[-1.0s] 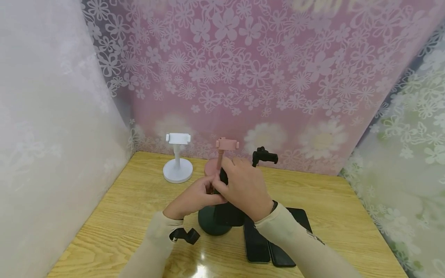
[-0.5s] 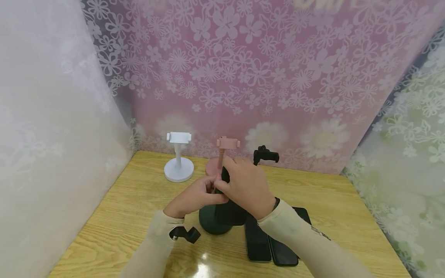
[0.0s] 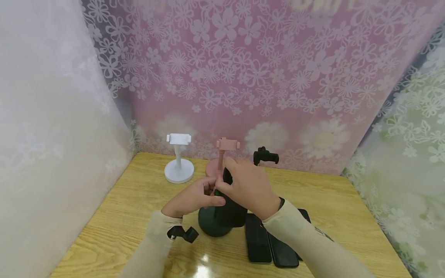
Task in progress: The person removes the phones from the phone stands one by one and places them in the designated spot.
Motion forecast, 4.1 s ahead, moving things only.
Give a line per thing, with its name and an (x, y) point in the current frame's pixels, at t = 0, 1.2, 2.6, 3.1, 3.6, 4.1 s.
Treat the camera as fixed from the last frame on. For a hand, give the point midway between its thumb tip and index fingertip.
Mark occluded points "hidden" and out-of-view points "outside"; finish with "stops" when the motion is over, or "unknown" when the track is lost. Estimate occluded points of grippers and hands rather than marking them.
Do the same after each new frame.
black smartphone: (231, 205) (234, 204) (232, 209) (232, 206) (287, 220) (325, 238)
right hand: (230, 175) (233, 178) (233, 180) (241, 178) (298, 191) (322, 213)

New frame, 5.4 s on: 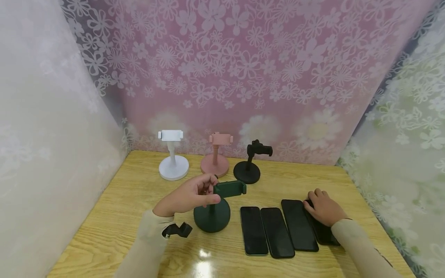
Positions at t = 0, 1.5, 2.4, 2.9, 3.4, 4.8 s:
right hand: (309, 202) (301, 190) (247, 182) (242, 187) (244, 182) unknown

